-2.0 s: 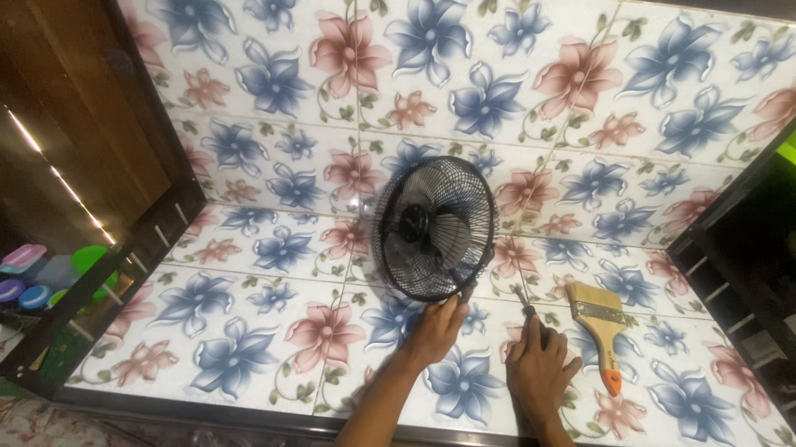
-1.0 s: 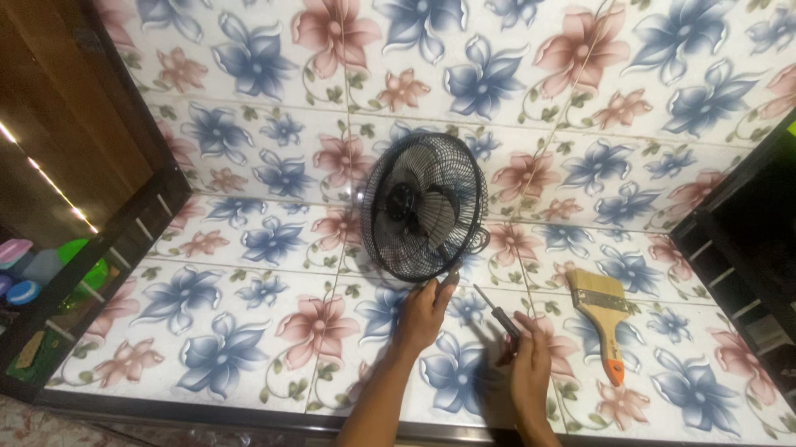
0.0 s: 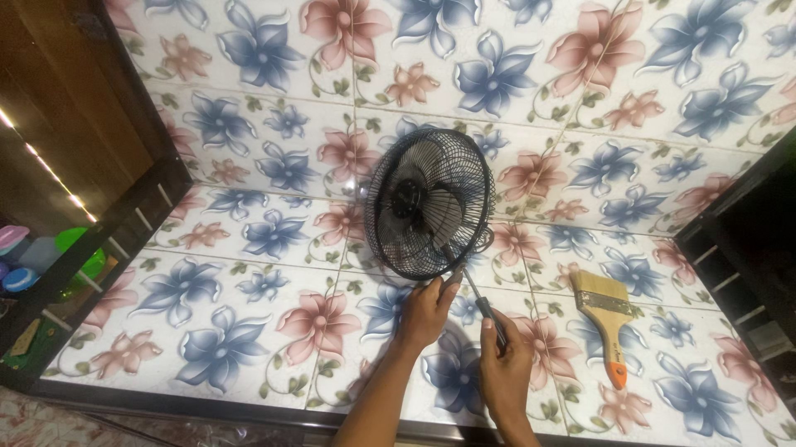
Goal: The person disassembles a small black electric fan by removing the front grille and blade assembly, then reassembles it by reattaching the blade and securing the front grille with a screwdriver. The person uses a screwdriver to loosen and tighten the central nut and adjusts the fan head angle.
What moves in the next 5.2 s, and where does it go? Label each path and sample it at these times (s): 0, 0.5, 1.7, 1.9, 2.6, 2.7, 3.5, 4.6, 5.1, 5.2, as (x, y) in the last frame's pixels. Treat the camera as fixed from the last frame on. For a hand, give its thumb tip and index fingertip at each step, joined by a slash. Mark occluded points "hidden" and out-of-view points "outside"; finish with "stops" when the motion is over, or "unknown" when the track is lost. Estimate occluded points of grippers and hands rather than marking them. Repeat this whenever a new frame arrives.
black-handled screwdriver: (486, 309) (487, 308) (478, 310) (481, 307) (482, 303) (481, 303) (479, 298) (472, 290) stops
right hand: (485, 322)/(484, 313) (487, 322)/(486, 312) (476, 326)/(482, 315) (480, 318)/(485, 310) (481, 316)/(485, 305) (479, 313)/(484, 307) (477, 301)/(480, 307) (469, 297)/(478, 296) (475, 289)/(463, 301) (478, 287)/(463, 301)

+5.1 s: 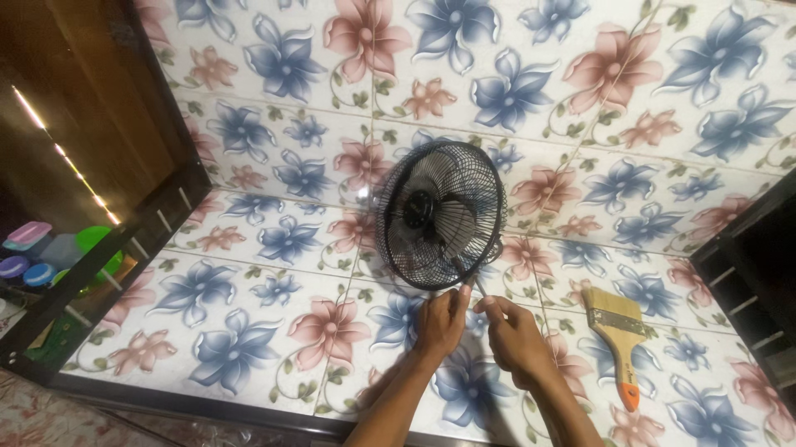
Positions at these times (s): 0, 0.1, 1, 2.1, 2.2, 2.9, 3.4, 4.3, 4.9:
small black electric fan: (442, 216) (442, 213) (441, 215) (441, 215) (442, 215) (441, 216) (463, 230) (461, 234) (451, 235)
black-handled screwdriver: (486, 302) (488, 301) (484, 299) (491, 303) (491, 302) (497, 343) (503, 344) (505, 343) (480, 346)
left hand: (466, 288)/(462, 308) (467, 289)/(463, 304) (467, 286)/(460, 309) (468, 289)/(459, 306) (468, 292)/(458, 306) (387, 235)/(400, 252) (424, 282)/(417, 292) (404, 257)/(384, 250) (399, 289)/(390, 290)
right hand: (489, 300)/(476, 312) (492, 299)/(476, 312) (482, 303)/(486, 300) (497, 292)/(470, 300) (499, 296)/(470, 302) (483, 337)/(486, 353) (491, 333)/(495, 335) (488, 335)/(510, 318) (468, 341)/(484, 311)

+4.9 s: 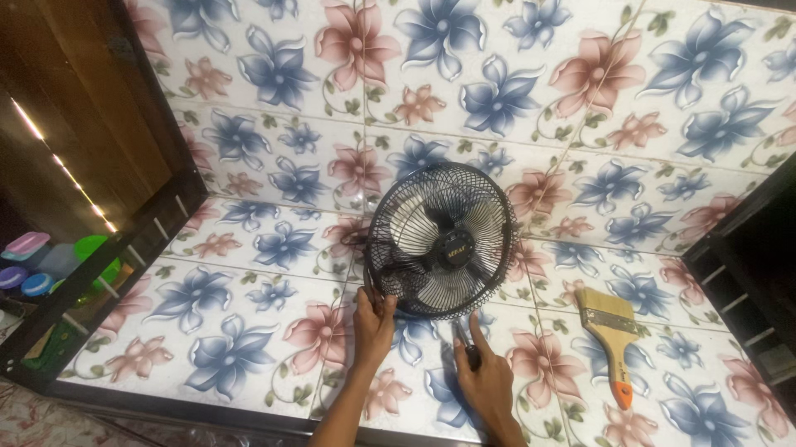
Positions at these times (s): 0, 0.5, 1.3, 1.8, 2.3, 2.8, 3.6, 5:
small black electric fan: (440, 241) (415, 238) (435, 229) (433, 228) (434, 230) (443, 233) (459, 234) (459, 235)
black-handled screwdriver: (470, 349) (463, 317) (483, 312) (519, 347) (553, 346) (514, 343) (492, 359) (484, 336)
left hand: (391, 294)/(382, 295) (400, 310)/(397, 334) (458, 298)/(459, 322) (442, 316)/(435, 317) (478, 360)/(472, 368) (458, 319)/(453, 326) (448, 327)/(441, 299) (458, 324)/(465, 320)
right hand: (458, 344)/(474, 314) (449, 309)/(464, 286) (475, 302)/(478, 295) (549, 329)/(527, 337) (542, 333)/(540, 339) (504, 335)/(507, 339) (482, 357)/(493, 338) (487, 340)/(469, 332)

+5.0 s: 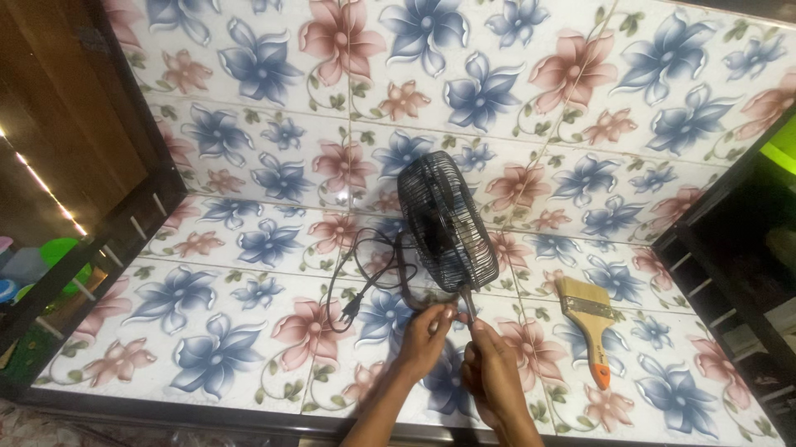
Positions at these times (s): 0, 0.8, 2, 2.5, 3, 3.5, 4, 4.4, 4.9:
black-handled screwdriver: (474, 322) (479, 321) (474, 322) (475, 315) (474, 318) (471, 312) (475, 312) (469, 323) (498, 313)
left hand: (449, 311)/(455, 308) (445, 284)/(470, 290) (449, 282)/(475, 297) (454, 280)/(474, 301) (452, 280)/(475, 299) (452, 280)/(474, 300) (453, 284)/(472, 293) (447, 289)/(471, 296) (444, 302)/(463, 302)
right hand: (478, 325)/(459, 319) (477, 328)/(487, 329) (465, 325)/(472, 306) (470, 313)/(471, 300) (468, 318)/(470, 314) (469, 316)/(472, 307) (473, 309)/(458, 320) (469, 324)/(457, 325) (508, 300)/(467, 295)

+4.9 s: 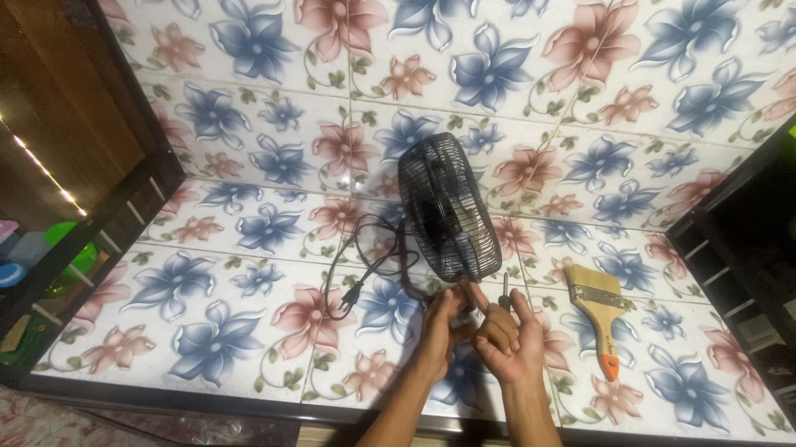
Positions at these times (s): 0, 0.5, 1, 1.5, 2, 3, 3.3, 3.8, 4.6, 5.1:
black-handled screwdriver: (504, 304) (486, 301) (496, 319) (478, 324) (478, 322) (475, 314) (474, 306) (464, 303) stops
left hand: (447, 291)/(467, 292) (469, 300)/(476, 300) (469, 310)/(473, 312) (473, 320)/(473, 302) (471, 325)/(477, 306) (472, 320)/(467, 312) (472, 308)/(472, 312) (467, 304)/(463, 312) stops
right hand: (514, 290)/(472, 285) (486, 301)/(469, 302) (479, 318)/(477, 314) (471, 332)/(476, 320) (471, 325)/(473, 315) (474, 320)/(462, 328) (473, 319)/(485, 314) (467, 300)/(453, 317) (460, 311)/(469, 294) (468, 301)/(456, 319)

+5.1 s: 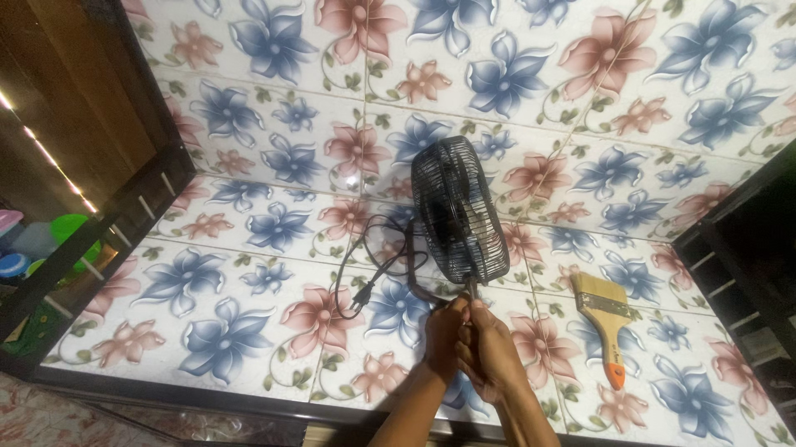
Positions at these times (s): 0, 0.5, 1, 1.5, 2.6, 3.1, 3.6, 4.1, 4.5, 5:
black-handled screwdriver: (475, 307) (473, 308) (477, 305) (474, 313) (472, 307) (474, 310) (525, 325) (554, 329) (548, 329) (549, 325)
right hand: (479, 303)/(467, 321) (476, 313)/(468, 319) (485, 303)/(465, 312) (481, 300)/(466, 308) (472, 295)/(470, 310) (468, 309)/(461, 308) (520, 329)/(519, 312) (547, 336)/(554, 325) (541, 333)/(548, 321) (544, 327)/(554, 318)

